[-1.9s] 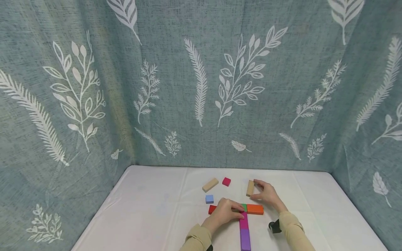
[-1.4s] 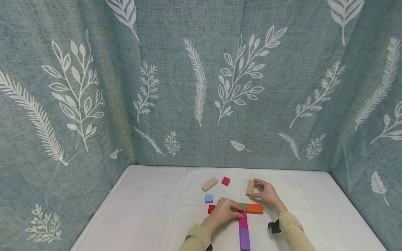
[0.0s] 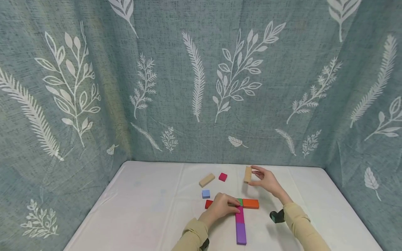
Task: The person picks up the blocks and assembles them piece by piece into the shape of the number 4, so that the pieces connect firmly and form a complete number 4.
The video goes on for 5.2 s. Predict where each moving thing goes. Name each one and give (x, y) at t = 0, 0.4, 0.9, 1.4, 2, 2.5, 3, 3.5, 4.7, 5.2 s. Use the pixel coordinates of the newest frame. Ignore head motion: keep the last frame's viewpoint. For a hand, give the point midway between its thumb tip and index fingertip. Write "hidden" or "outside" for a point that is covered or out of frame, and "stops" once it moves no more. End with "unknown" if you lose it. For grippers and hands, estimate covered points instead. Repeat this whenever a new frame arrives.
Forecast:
natural wood rectangular block: (247, 174) (245, 171) (244, 168) (241, 168) (239, 177) (239, 182) (239, 188) stops
right hand: (240, 172) (238, 170) (236, 167) (235, 167) (232, 175) (231, 180) (232, 185) stops

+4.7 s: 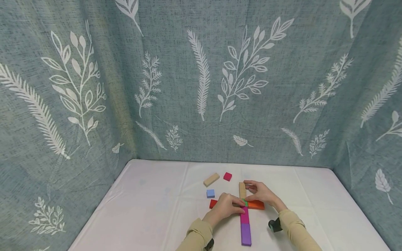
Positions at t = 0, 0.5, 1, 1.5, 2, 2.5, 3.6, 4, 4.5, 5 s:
left hand: (237, 206) (237, 205) (237, 205) (237, 204) (237, 205) (237, 205) (236, 203) (235, 194) (224, 187) (212, 183)
right hand: (234, 188) (235, 186) (236, 180) (240, 175) (241, 185) (237, 200) stops

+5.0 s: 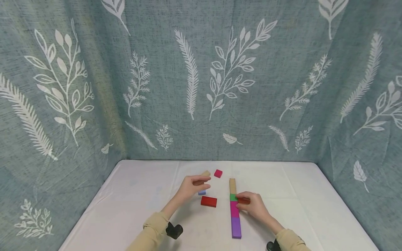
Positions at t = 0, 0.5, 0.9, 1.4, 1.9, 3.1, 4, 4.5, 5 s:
red rectangular block: (209, 202) (209, 202) (209, 202) (209, 201) (209, 201) (207, 195) (213, 175) (218, 178) (222, 181)
left hand: (203, 180) (199, 184) (198, 193) (197, 196) (197, 197) (195, 192) (201, 174) (206, 177) (210, 179)

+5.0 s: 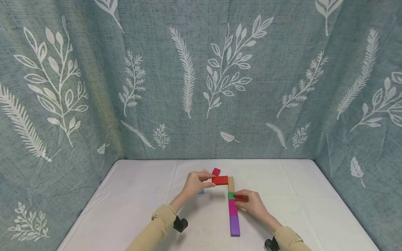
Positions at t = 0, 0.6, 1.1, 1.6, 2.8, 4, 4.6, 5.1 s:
red rectangular block: (220, 181) (222, 186) (222, 189) (221, 192) (221, 196) stops
left hand: (207, 178) (209, 183) (209, 186) (209, 189) (209, 193) (209, 193) (210, 193) (209, 190)

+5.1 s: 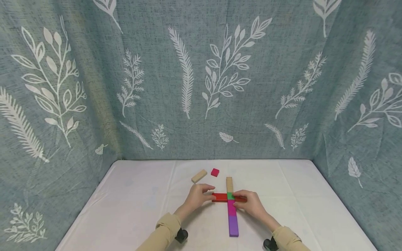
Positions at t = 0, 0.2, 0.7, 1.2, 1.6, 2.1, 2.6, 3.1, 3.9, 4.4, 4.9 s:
left hand: (207, 190) (205, 186) (196, 175) (189, 171) (189, 177) (191, 184) (191, 186) (191, 188) (190, 189) (189, 188) (189, 182)

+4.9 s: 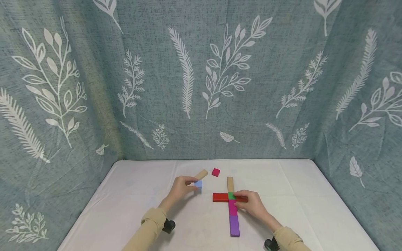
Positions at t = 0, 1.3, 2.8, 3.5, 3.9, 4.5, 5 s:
small light blue square block: (198, 185) (204, 184) (207, 196) stops
left hand: (191, 182) (196, 181) (200, 194) (200, 193) (200, 193) (201, 186) (194, 170)

